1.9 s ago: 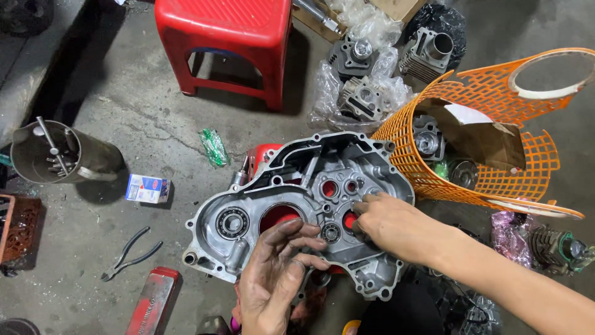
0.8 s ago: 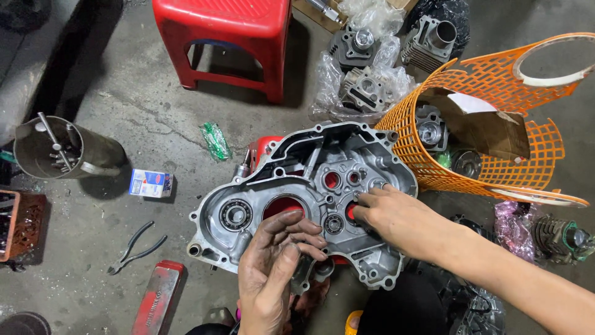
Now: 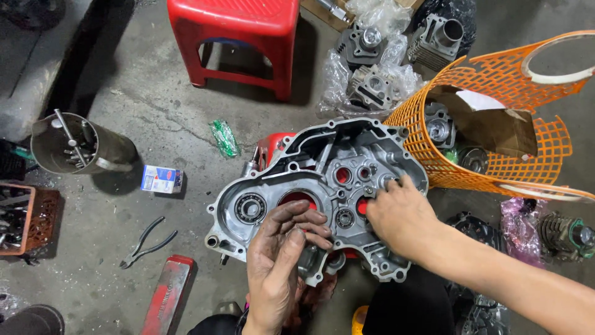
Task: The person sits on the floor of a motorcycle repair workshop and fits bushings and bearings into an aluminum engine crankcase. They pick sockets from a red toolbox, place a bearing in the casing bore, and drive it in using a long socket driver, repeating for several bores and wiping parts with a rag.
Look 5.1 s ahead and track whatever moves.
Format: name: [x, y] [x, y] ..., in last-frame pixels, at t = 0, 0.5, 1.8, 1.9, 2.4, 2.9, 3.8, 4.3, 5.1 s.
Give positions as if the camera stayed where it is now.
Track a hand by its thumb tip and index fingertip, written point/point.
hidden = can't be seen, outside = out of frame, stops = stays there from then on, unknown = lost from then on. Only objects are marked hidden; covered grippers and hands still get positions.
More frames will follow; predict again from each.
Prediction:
red metal toolbox: [167, 296] [167, 296] [167, 296] [167, 296] [184, 279] [167, 284] [177, 281] [173, 272] [176, 274]
steel impact driver: hidden hidden hidden hidden hidden [138, 295] [148, 272] [147, 263] [146, 262]
left hand: [300, 231]/[306, 204] [297, 229]/[304, 204] [311, 307]/[311, 285] outside/[225, 315] [194, 295]/[166, 280] [173, 311]/[167, 306] [149, 296]/[142, 289] [149, 290]/[139, 282] [146, 288]/[138, 280]
right hand: [382, 221]/[385, 219] [384, 217]/[388, 217] [406, 250]/[401, 231] [418, 265]/[415, 249] [225, 292]/[226, 288] [200, 270]/[213, 251] [146, 261]/[164, 246] [151, 257]/[162, 256] [142, 246]/[161, 234]

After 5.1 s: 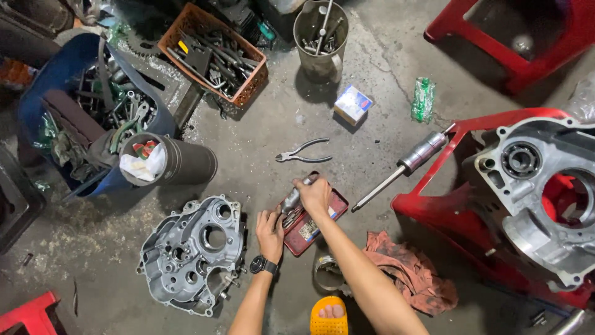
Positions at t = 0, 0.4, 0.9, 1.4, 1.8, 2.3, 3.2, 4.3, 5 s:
red metal toolbox: [309, 221] [298, 217] [281, 232] [398, 301] stops
steel impact driver: [295, 195] [301, 183] [395, 260] outside outside outside outside outside outside
left hand: [281, 216]/[281, 205] [278, 220]/[275, 213] [263, 215]/[268, 205] outside outside outside outside outside outside
right hand: [295, 181]/[310, 180] [315, 168]/[314, 175] [426, 222]/[400, 205] outside outside outside outside outside outside

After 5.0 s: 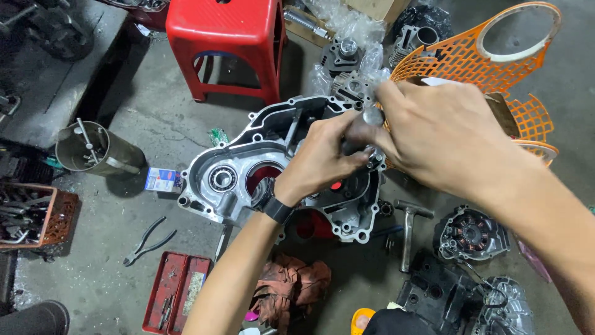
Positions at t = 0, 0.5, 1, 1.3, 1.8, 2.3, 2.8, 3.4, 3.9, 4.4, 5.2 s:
steel impact driver: [363, 128] [361, 138] [383, 156] [388, 167] [376, 172] [372, 174] [372, 168] [378, 173] [372, 171] [396, 188] [395, 207]
left hand: [366, 155]/[367, 131] [365, 161]/[366, 122] [374, 183]/[385, 141] [340, 185]/[356, 165] [332, 198]/[347, 172] [361, 202]/[364, 150] [359, 200]/[367, 156] [368, 200]/[374, 156] [360, 196]/[365, 156] [359, 206]/[375, 174] [352, 223]/[387, 171]
right hand: [366, 133]/[394, 109] [387, 154]/[376, 137] [421, 153]/[429, 87] [396, 180]/[383, 135] [389, 185]/[370, 141] [367, 195]/[366, 132] [363, 189]/[375, 138] [373, 190]/[385, 141] [377, 198]/[374, 140] [399, 209]/[403, 157] [423, 231]/[423, 188]

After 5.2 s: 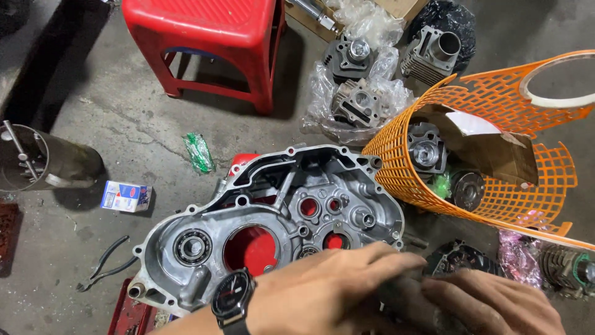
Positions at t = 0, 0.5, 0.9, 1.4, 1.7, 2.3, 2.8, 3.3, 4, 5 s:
steel impact driver: [414, 296] [438, 291] [454, 293] [453, 293] [447, 289] [452, 288] [448, 299] [446, 297] [438, 304] [411, 260]
left hand: [364, 314]/[412, 257] [418, 323]/[431, 283] [429, 321]/[443, 280] [433, 319]/[443, 280] [430, 315]/[443, 279] [431, 321]/[447, 285] [432, 326]/[449, 283] [429, 323]/[447, 283] [423, 322]/[444, 291] [404, 288]/[417, 243]
right hand: [437, 321]/[444, 274] [469, 320]/[472, 269] [476, 319]/[480, 266] [478, 321]/[477, 266] [476, 321]/[477, 267] [479, 325]/[479, 270] [466, 330]/[465, 270] [466, 324]/[471, 260] [465, 329]/[444, 272] [409, 282]/[433, 251]

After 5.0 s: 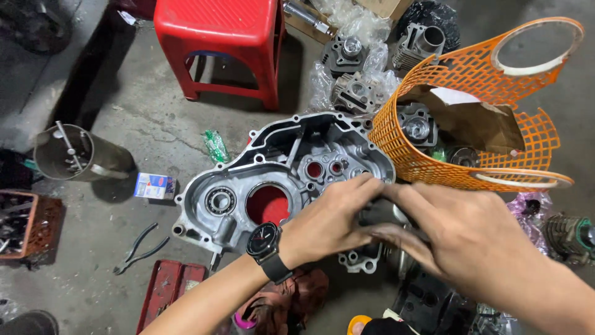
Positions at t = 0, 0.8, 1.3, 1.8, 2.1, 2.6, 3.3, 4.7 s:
steel impact driver: [386, 214] [398, 196] [380, 169] [378, 168] [375, 165] [370, 161] [360, 168] outside
left hand: [383, 242]/[389, 197] [378, 227]/[385, 200] [362, 198]/[371, 162] [358, 198]/[367, 161] [358, 195]/[366, 156] [362, 197]/[362, 151] [347, 197]/[355, 162] outside
right hand: [384, 233]/[404, 203] [397, 222]/[405, 176] [378, 186]/[387, 143] [379, 185]/[387, 137] [379, 183]/[385, 135] [364, 178]/[387, 134] [360, 192]/[368, 144] outside

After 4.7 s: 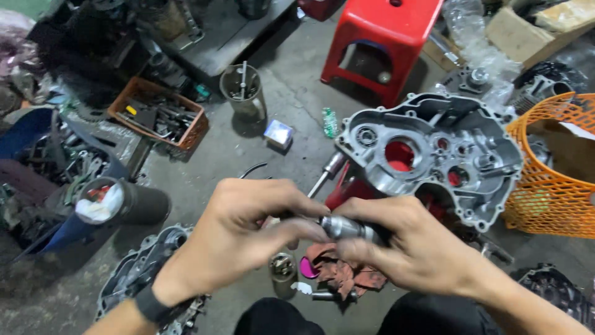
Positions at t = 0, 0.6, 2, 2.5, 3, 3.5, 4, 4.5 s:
red metal toolbox: [261, 213] [261, 213] [273, 229] [265, 222] [261, 220] [262, 216] [260, 221] [257, 210]
steel impact driver: [349, 229] [270, 218] [266, 208] [266, 206] [258, 206] [259, 209] [259, 209] hidden
dirty red-orange rag: [344, 272] [344, 272] [344, 272] [344, 272] [344, 272] [344, 272] [344, 272] [348, 255]
left hand: [310, 233]/[317, 213] [229, 204]/[241, 202] [253, 234]/[249, 228] [253, 240]/[249, 234] [247, 224]/[242, 220] [263, 249]/[261, 244] [240, 241]/[238, 235] [256, 231]/[238, 218]
right hand: [338, 250]/[333, 222] [265, 225]/[272, 219] [255, 213]/[244, 211] [256, 213]/[246, 210] [271, 204]/[270, 199] [295, 214]/[294, 211] [281, 194]/[275, 188] [331, 230]/[324, 222]

